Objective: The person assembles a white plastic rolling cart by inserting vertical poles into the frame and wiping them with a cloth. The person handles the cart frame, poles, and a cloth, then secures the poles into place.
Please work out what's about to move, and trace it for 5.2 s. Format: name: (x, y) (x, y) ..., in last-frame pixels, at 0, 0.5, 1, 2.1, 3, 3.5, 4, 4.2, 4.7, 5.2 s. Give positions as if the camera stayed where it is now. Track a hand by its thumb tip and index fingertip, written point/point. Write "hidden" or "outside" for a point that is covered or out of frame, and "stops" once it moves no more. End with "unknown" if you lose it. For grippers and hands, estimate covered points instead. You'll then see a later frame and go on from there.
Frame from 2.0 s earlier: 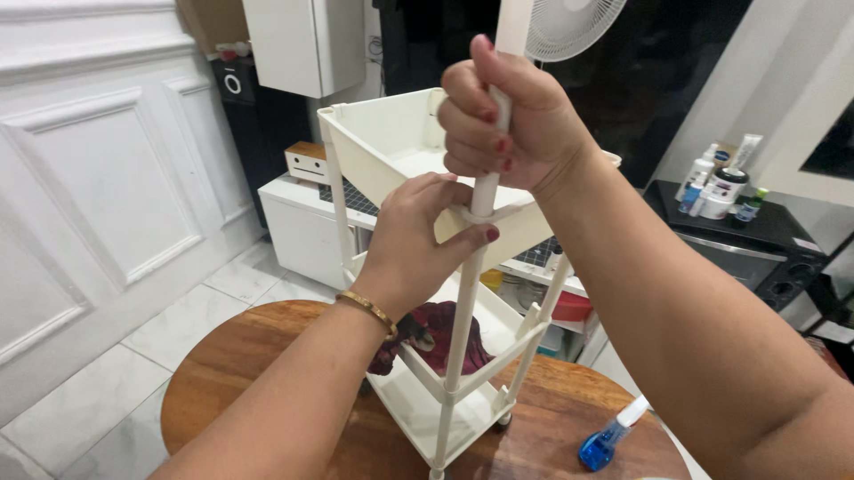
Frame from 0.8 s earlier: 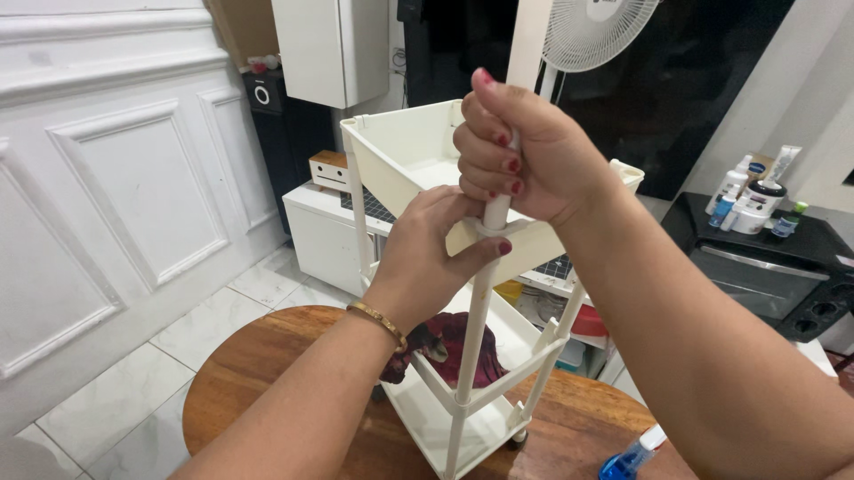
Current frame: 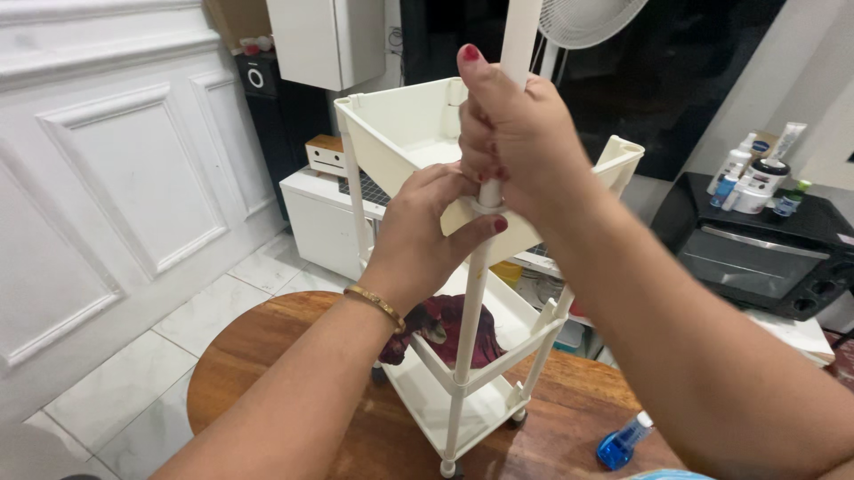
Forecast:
white plastic pole: (510, 91) (506, 88) (490, 77) (497, 79) (496, 80) (490, 81) (494, 88) stops
left hand: (503, 225)/(484, 196) (501, 224)/(481, 198) (490, 225)/(469, 196) (489, 225)/(472, 195) (492, 223)/(473, 199) (483, 224)/(466, 198) (485, 225)/(469, 198) (490, 223)/(473, 196) (489, 219)/(472, 192) (488, 220)/(474, 187)
right hand: (472, 57)/(498, 123) (480, 54)/(505, 120) (443, 44)/(467, 92) (453, 18)/(478, 82) (457, 61)/(479, 107) (455, 6)/(485, 77) (452, 13)/(474, 81) (452, 20)/(474, 81) (458, 34)/(473, 93) (450, 57)/(475, 116)

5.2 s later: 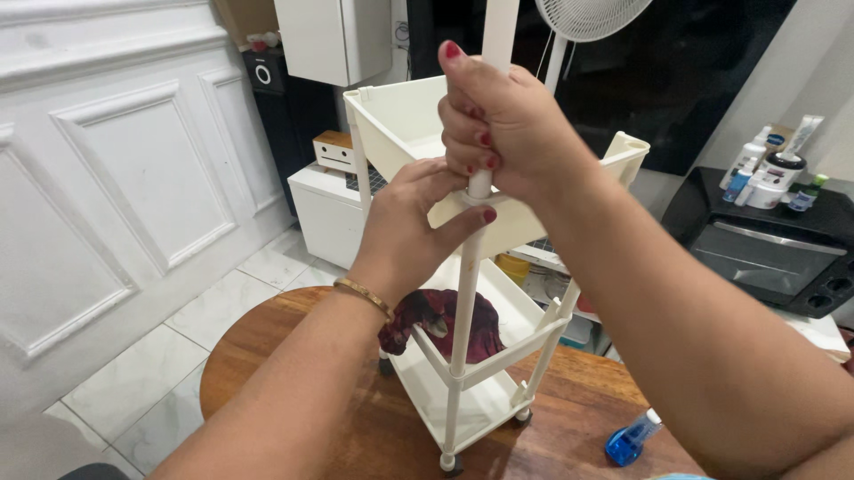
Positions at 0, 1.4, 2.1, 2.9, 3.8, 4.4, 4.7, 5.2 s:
white plastic pole: (492, 83) (479, 69) (472, 63) (466, 75) (467, 65) (459, 72) stops
left hand: (493, 215)/(479, 181) (481, 212)/(463, 183) (472, 209)/(457, 181) (466, 209)/(453, 177) stops
right hand: (454, 50)/(479, 110) (441, 7)/(473, 74) outside/(472, 45) (424, 51)/(449, 103) (429, 8)/(467, 76) (414, 17)/(439, 71) (432, 15)/(463, 99) (410, 28)/(437, 82)

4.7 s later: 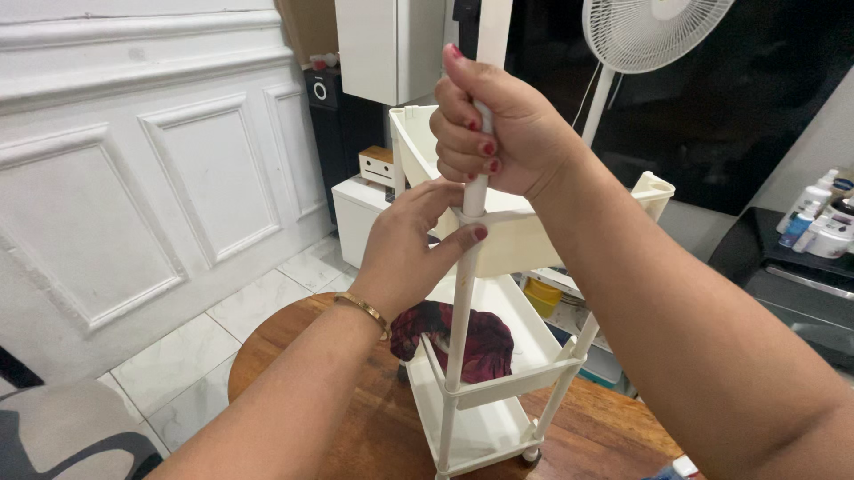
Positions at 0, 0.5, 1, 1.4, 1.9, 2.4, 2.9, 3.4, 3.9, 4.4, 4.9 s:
white plastic pole: (486, 99) (485, 99) (489, 98) (491, 97) (489, 88) (486, 93) (481, 93) (485, 92) (481, 90) (486, 83) (458, 87)
left hand: (485, 230)/(469, 201) (485, 228)/(469, 200) (487, 232)/(472, 205) (487, 232)/(473, 210) (485, 229)/(468, 208) (481, 229)/(468, 210) (479, 228)/(465, 209) (482, 228)/(466, 206) (479, 222)/(465, 200) (504, 218)/(470, 186) (477, 209)/(451, 183)
right hand: (459, 45)/(485, 123) (441, 55)/(464, 106) (450, 64)/(476, 124) (457, 32)/(481, 110) (444, 31)/(474, 92) outside/(477, 62) (444, 35)/(471, 96) (457, 50)/(486, 118) (438, 56)/(462, 104) (462, 48)/(491, 113) (456, 49)/(466, 113)

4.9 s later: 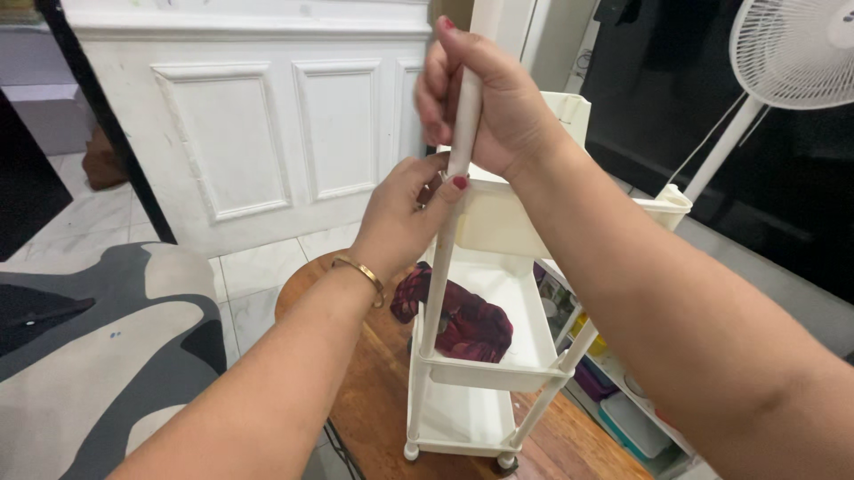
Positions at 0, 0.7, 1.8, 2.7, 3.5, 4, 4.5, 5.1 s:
white plastic pole: (474, 69) (477, 71) (466, 55) (467, 162) stops
dark red patterned cloth: (458, 317) (458, 317) (458, 317) (458, 317) (461, 307) (329, 299) outside outside
left hand: (464, 187)/(456, 160) (466, 187)/(453, 170) (460, 184)/(447, 167) (428, 282)/(430, 276) (440, 345)/(430, 310) (311, 295)/(326, 273) outside outside
right hand: (453, 27)/(458, 89) (446, 32)/(473, 84) outside/(452, 49) (473, 299)/(476, 285) (499, 292)/(497, 286) (345, 343)/(344, 286) (112, 419)/(95, 430) (64, 456)/outside

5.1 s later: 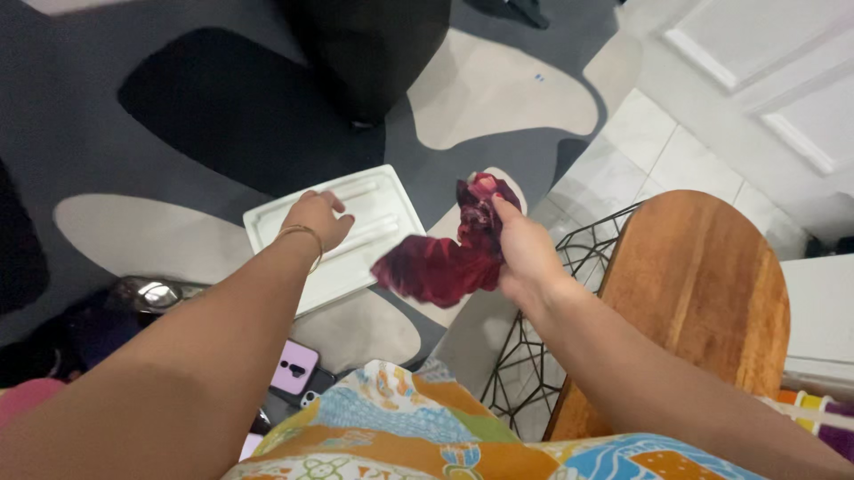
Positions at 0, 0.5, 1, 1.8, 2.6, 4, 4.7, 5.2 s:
dark red patterned cloth: (451, 253) (471, 240) (464, 216) (501, 103) (747, 264) outside outside outside
white plastic pole: (334, 199) (334, 199) (338, 219) (524, 130) (723, 258) outside (853, 259) (847, 267)
left hand: (350, 220)/(339, 211) (341, 220)/(324, 210) (332, 244)/(332, 237) (499, 155)/(493, 158) (735, 298)/(704, 277) outside outside outside
right hand: (498, 196)/(477, 204) (503, 194)/(479, 200) (489, 175)/(477, 172) (550, 77)/(608, 72) (758, 274)/(758, 260) outside outside outside

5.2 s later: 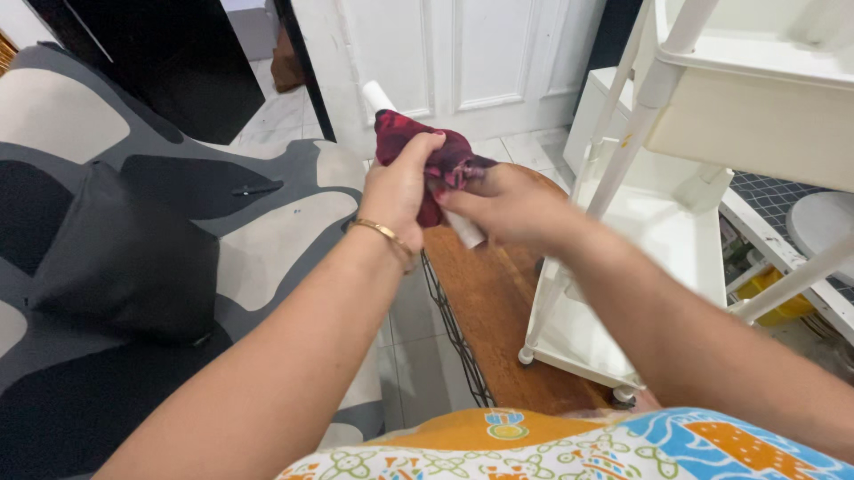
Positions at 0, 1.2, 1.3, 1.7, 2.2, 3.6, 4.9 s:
dark red patterned cloth: (430, 157) (418, 225) (412, 232) (359, 241) (422, 211) (474, 219) (441, 192)
white plastic pole: (423, 165) (477, 137) (495, 122) (508, 68) (426, 165) (443, 176) (423, 153)
left hand: (437, 135)/(434, 144) (396, 189)/(411, 227) (393, 203)/(411, 228) (336, 202)/(361, 217) (406, 139)/(445, 172) (457, 147)/(468, 156) (424, 110)/(441, 130)
right hand: (453, 196)/(461, 215) (494, 49)/(492, 88) (524, 27)/(517, 70) (554, 45)/(555, 55) (453, 194)/(449, 212) (467, 223)/(479, 188) (467, 198)/(479, 206)

